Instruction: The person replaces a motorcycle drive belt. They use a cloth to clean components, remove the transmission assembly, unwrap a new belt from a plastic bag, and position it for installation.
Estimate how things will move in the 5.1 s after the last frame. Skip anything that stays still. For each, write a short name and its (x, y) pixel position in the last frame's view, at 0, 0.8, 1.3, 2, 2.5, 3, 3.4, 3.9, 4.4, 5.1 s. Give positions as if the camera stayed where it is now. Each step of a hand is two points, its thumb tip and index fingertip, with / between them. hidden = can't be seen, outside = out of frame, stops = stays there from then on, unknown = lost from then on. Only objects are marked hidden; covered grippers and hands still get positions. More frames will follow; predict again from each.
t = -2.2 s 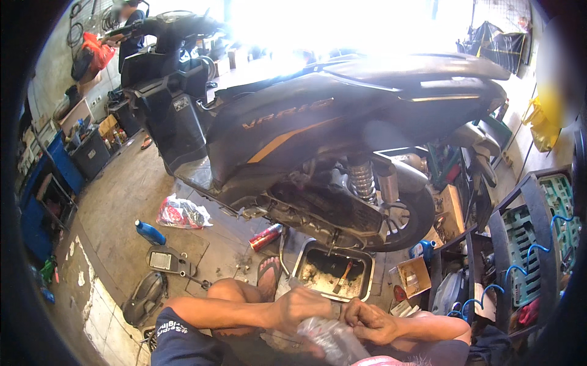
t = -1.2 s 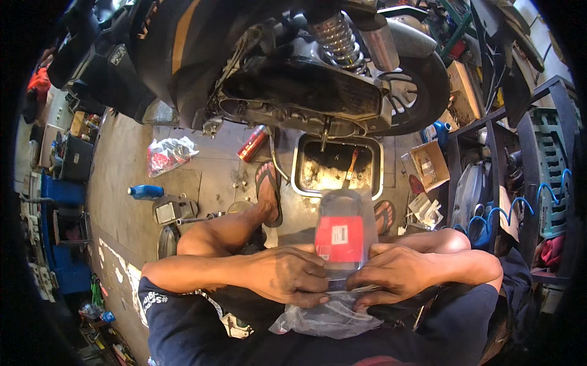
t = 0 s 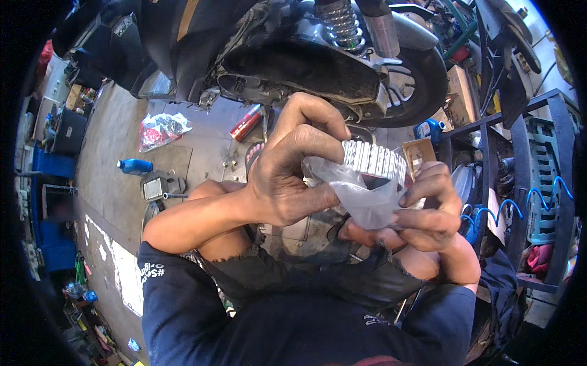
black toothed drive belt: (371, 161) (433, 140) (438, 121) (447, 110) (450, 77) (452, 88) (486, 117) (510, 148) (534, 217) (374, 235)
clear plastic bag with red label: (362, 192) (384, 191) (382, 154) (377, 138) (377, 171) (366, 195) (362, 205) (361, 198) (325, 194) (343, 169)
left hand: (344, 196)/(347, 160) (351, 173)/(367, 163) (377, 190)/(376, 96) (370, 183)/(387, 100) (402, 177)/(394, 109) (397, 175)/(394, 140) (398, 194)/(384, 169) (394, 211)/(389, 159) (338, 200)/(345, 145) (355, 142)/(343, 101)
right hand: (387, 230)/(391, 217) (489, 170)/(447, 139) (467, 178)/(443, 117) (389, 167)/(417, 91) (421, 123)/(421, 91) (441, 95)/(429, 93) (507, 113)/(480, 98) (547, 150)/(525, 118) (551, 247)/(561, 215) (312, 301)/(332, 303)

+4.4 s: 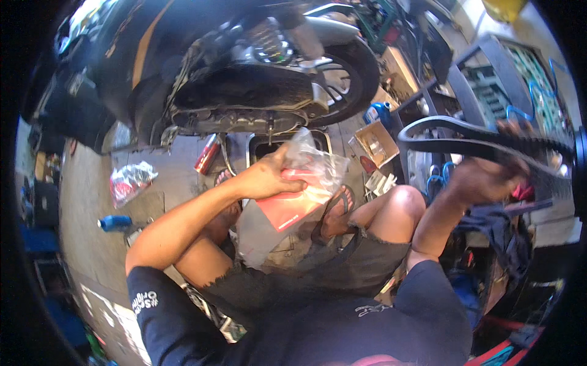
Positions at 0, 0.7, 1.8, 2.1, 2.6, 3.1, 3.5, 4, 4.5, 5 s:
black toothed drive belt: (491, 145) (331, 209) (316, 170) (323, 174) (324, 181) (318, 167) (354, 143) (344, 141) (317, 152) (293, 157)
clear plastic bag with red label: (292, 194) (303, 170) (357, 171) (375, 171) (385, 184) (379, 179) stops
left hand: (304, 195)/(297, 146) (308, 142)/(287, 109) (350, 171)/(346, 162) (361, 184)/(361, 172) (364, 197)/(373, 183) (367, 177)/(355, 148) (362, 192)/(341, 127) (345, 201)/(325, 134) (324, 192)/(299, 130) (310, 163)/(285, 129)
right hand: (519, 161)/(519, 133) (309, 288)/(312, 262) (400, 232)/(432, 198) (402, 204)/(427, 171) (386, 181)/(408, 147) (369, 159)/(381, 104) (356, 175)/(383, 105) (337, 191)/(351, 113) (322, 165)/(327, 107) (318, 139)/(319, 104)

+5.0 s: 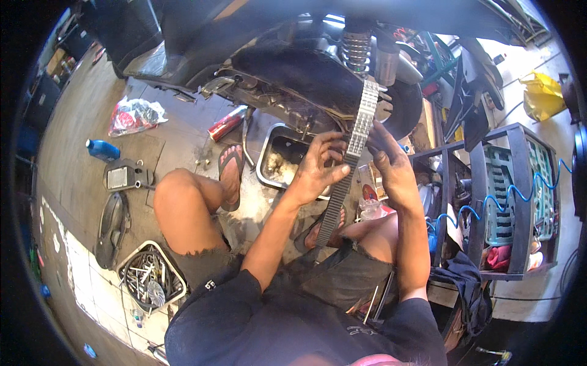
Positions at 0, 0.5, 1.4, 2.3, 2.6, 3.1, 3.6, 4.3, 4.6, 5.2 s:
black toothed drive belt: (350, 160) (312, 145) (266, 138) (280, 110) (280, 110) (277, 110) (271, 113) stops
left hand: (352, 172)/(336, 133) (318, 140)/(297, 131) (263, 118)/(249, 118) (271, 87)/(265, 99) (267, 84)/(261, 96) (262, 84)/(250, 100) (177, 113)/(175, 102) (206, 236)/(200, 225) (172, 239)/(172, 237) (223, 255)/(199, 243)
right hand: (368, 154)/(375, 125) (353, 173)/(363, 134) (350, 181)/(359, 143) (356, 180)/(380, 126) (355, 180)/(379, 126) (364, 177)/(381, 132) (364, 176)/(367, 142) (334, 169)/(334, 143) (327, 164)/(323, 137) (297, 163)/(291, 134)

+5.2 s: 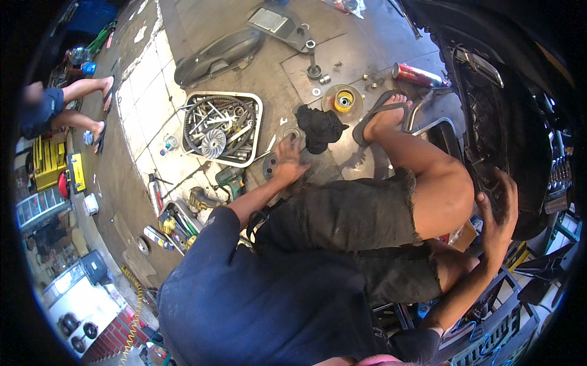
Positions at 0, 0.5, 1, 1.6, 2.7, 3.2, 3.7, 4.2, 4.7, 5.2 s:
black cloth: (320, 127) (353, 137) (475, 203) (368, 155) (428, 187) stops
silver finned pulley disc: (214, 143) (214, 143) (214, 143) (214, 143) (250, 116) (447, 116) (459, 107) (452, 82) (446, 62) (447, 62)
left hand: (310, 166)/(300, 138) (341, 137)/(336, 115) (468, 220)/(467, 161) (353, 159)/(342, 137) (228, 108)/(238, 101) (446, 132)/(442, 100) (460, 110)/(460, 98) (447, 65)/(451, 64) (448, 57)/(449, 52) (453, 80)/(440, 50)
right hand: (481, 195)/(497, 172) (490, 185)/(503, 163) (462, 205)/(500, 170) (427, 196)/(431, 181) (453, 217)/(465, 201) (443, 218)/(452, 203) (446, 225)/(450, 203) (448, 227)/(453, 207) (444, 235)/(444, 215) (444, 238)/(442, 218)

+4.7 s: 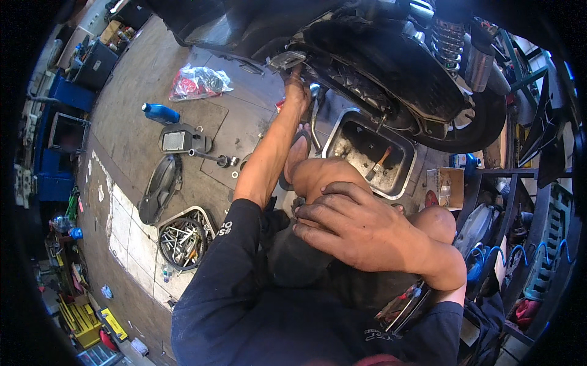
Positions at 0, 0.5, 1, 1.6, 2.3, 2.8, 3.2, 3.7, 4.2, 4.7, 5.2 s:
silver finned pulley disc: (299, 71) (301, 70) (299, 71) (306, 70) (297, 65) (298, 66) (300, 65) (293, 63) (302, 63) (314, 64) (309, 62)
left hand: (298, 65)/(301, 59) (319, 78)/(294, 63) (313, 64)/(294, 60) (306, 48)/(315, 53) (292, 78)/(272, 61) (285, 63)/(278, 54) (291, 65)/(277, 51) (277, 58)/(267, 51) (275, 62)/(268, 54) (314, 70)/(294, 57) (321, 70)/(293, 60)
right hand: (326, 237)/(304, 224) (328, 240)/(304, 227) (331, 238)/(309, 221) (334, 239)/(310, 227) (305, 232)/(307, 225) (277, 246)/(277, 231) (268, 249)/(268, 230) (260, 249)/(260, 238) (283, 291)/(278, 275) (323, 255)/(321, 248) (338, 271)/(327, 258)

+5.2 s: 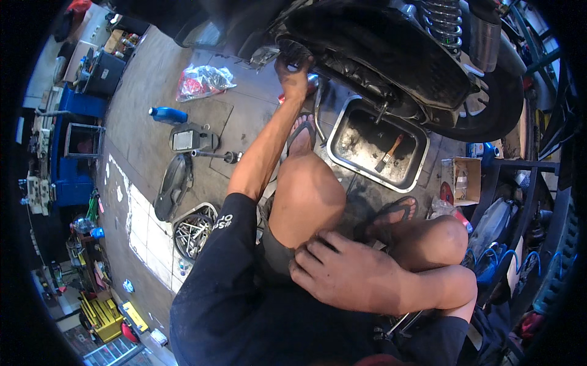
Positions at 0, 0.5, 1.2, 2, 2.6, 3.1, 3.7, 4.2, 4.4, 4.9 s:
large thin ring nut: (200, 130) (200, 130) (200, 130) (209, 130) (239, 153) (272, 178) (272, 178) hidden hidden hidden
left hand: (313, 58)/(285, 51) (305, 61)/(287, 56) (283, 125)/(285, 120) (227, 119)/(218, 120) (234, 122)/(229, 121) (254, 180)/(252, 177) (251, 161)/(244, 158) (302, 55)/(294, 53) (304, 55)/(293, 52) (299, 51)/(289, 48)
right hand: (318, 279)/(306, 265) (319, 283)/(305, 267) (324, 260)/(298, 246) (333, 245)/(320, 239) (333, 233)/(326, 223) (357, 247)/(353, 233) (345, 253)/(342, 247) (335, 253)/(336, 246) (338, 260)/(337, 253) (344, 266)/(342, 258)

